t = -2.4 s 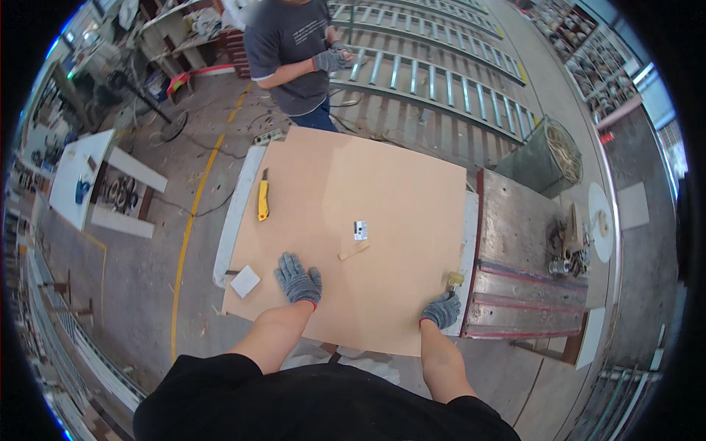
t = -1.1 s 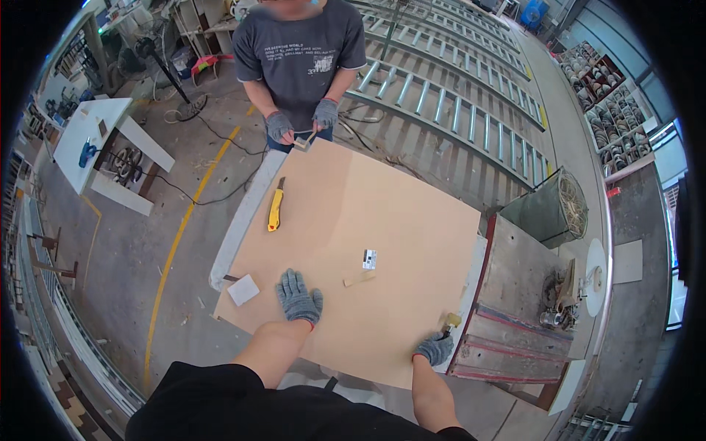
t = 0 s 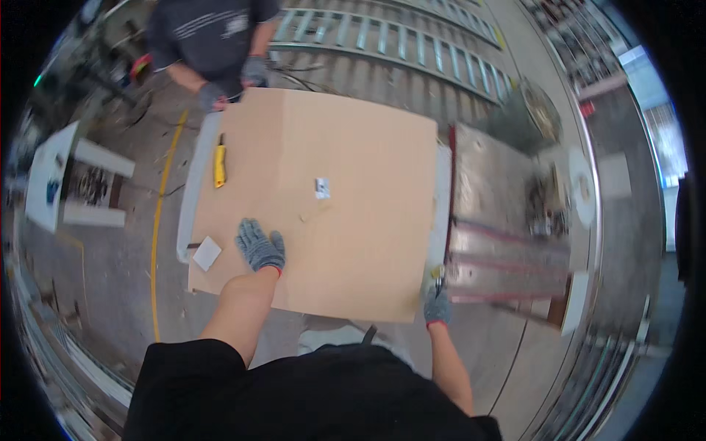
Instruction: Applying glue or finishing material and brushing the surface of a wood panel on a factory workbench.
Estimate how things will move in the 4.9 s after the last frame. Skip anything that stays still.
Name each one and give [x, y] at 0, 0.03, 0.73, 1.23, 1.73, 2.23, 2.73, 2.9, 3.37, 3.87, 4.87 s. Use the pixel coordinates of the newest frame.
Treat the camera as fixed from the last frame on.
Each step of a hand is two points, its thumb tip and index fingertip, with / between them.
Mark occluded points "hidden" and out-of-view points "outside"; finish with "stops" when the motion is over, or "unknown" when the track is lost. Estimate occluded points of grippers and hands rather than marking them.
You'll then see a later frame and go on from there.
small brass-colored hand tool: [438, 276] [438, 279] [432, 278] [442, 273] [437, 302] [459, 233] [455, 220] [463, 251] [458, 259] [448, 254] hidden
left hand: [276, 236]/[255, 220] [276, 236]/[255, 220] [271, 232]/[249, 219] [273, 234]/[251, 220] [275, 237]/[252, 223] [284, 233]/[259, 219] [282, 233]/[258, 220] [278, 231]/[254, 219] [273, 229]/[251, 218] [266, 244]/[249, 233] [378, 412]/[378, 410]
right hand: [433, 287]/[438, 291] [433, 290]/[438, 293] [436, 284]/[439, 287] [439, 284]/[444, 283] [439, 313]/[436, 319] [460, 240]/[461, 246] [458, 230]/[460, 225] [457, 264]/[457, 257] [454, 266]/[455, 271] [436, 250]/[435, 247] [284, 298]/[285, 288]

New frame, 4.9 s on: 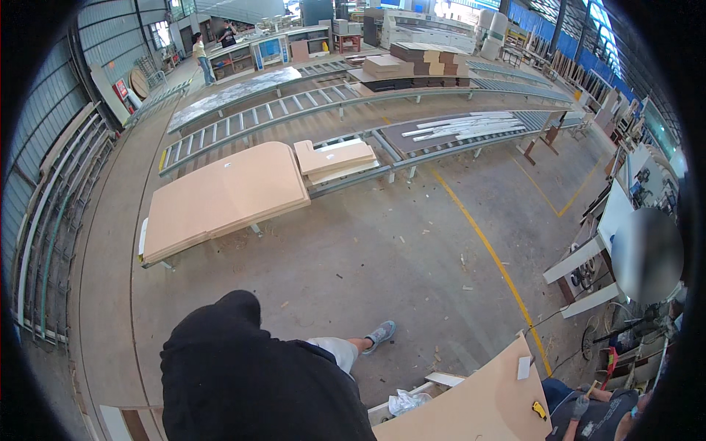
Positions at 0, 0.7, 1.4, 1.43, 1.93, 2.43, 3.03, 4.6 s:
left hand: [275, 315]/[275, 315] [299, 320]/[297, 319] [350, 326]/[349, 323] [350, 321]/[349, 318] [372, 294]/[372, 294] [418, 293]/[418, 293] [414, 306]/[412, 307] unknown
right hand: [430, 389]/[431, 391] [410, 419]/[408, 424] outside outside outside outside outside outside

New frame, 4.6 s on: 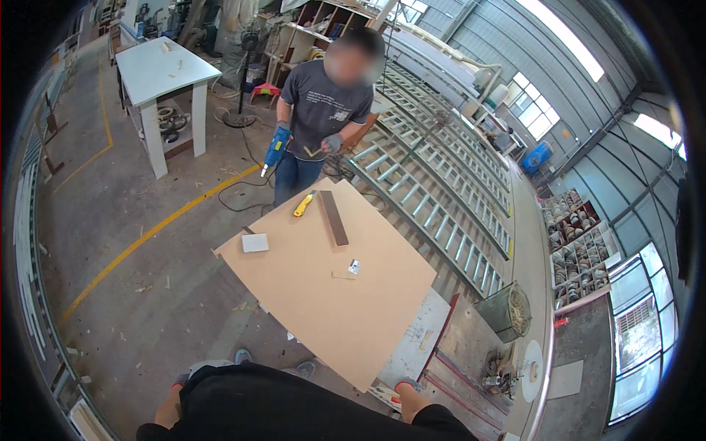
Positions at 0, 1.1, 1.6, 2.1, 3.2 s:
right hand: [401, 394]/[403, 391] [410, 382]/[412, 379] [404, 384]/[404, 382] [404, 383]/[404, 383] [386, 365]/[382, 369]

